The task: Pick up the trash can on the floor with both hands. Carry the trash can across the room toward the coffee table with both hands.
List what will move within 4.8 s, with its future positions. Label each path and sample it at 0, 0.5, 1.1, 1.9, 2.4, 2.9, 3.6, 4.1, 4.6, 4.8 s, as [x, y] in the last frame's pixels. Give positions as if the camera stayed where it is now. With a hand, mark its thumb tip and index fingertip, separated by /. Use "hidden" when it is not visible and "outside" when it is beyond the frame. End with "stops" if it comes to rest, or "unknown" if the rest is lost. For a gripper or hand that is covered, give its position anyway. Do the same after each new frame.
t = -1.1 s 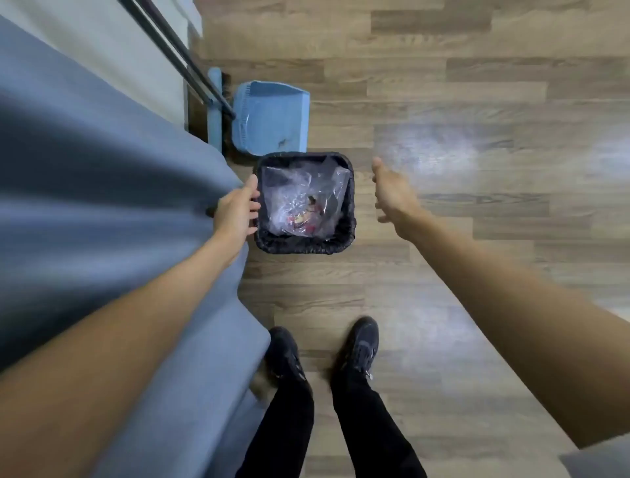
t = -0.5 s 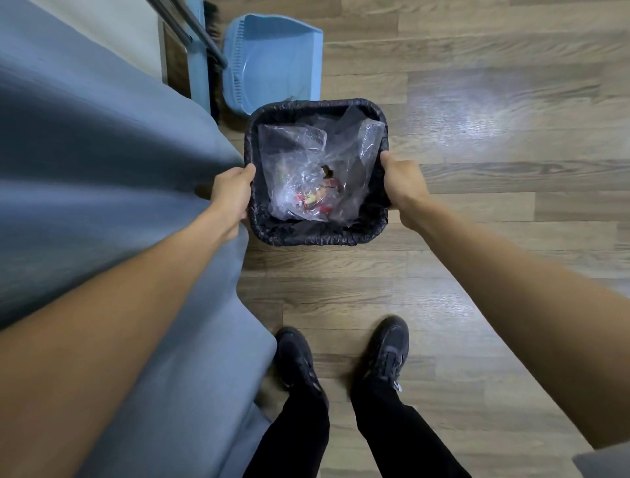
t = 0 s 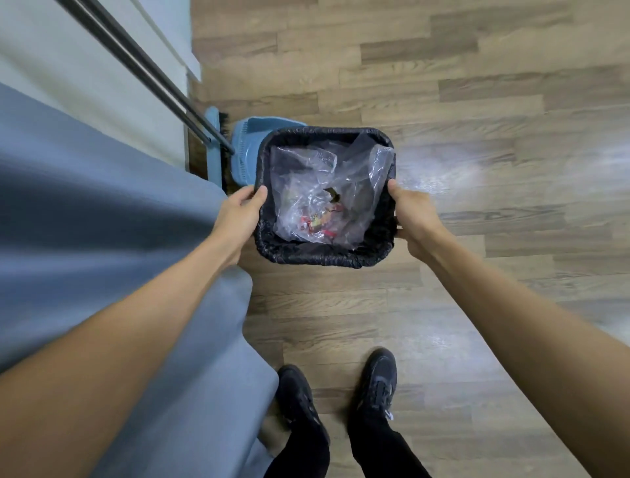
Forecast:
pale green trash can with black liner: [326, 197] outside hidden hidden hidden hidden hidden hidden hidden hidden
left hand: [265, 187]/[260, 185] outside unknown
right hand: [389, 182]/[377, 203] outside unknown

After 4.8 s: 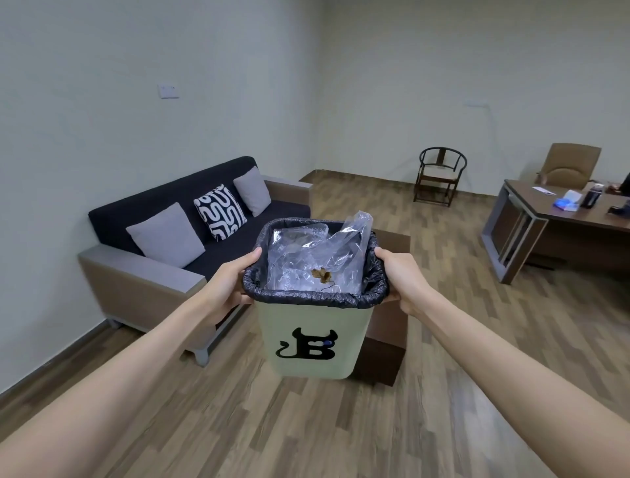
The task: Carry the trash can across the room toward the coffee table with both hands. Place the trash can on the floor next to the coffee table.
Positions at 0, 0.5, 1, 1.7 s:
pale green trash can with black liner: [315, 297] [300, 260] [292, 292] [288, 363]
left hand: [263, 250]/[276, 258] [272, 244]/[279, 241] [272, 285]/[274, 286] [269, 354]/[272, 361]
right hand: [376, 252]/[365, 262] [338, 244]/[334, 249] [319, 292]/[318, 300] [310, 368]/[305, 367]

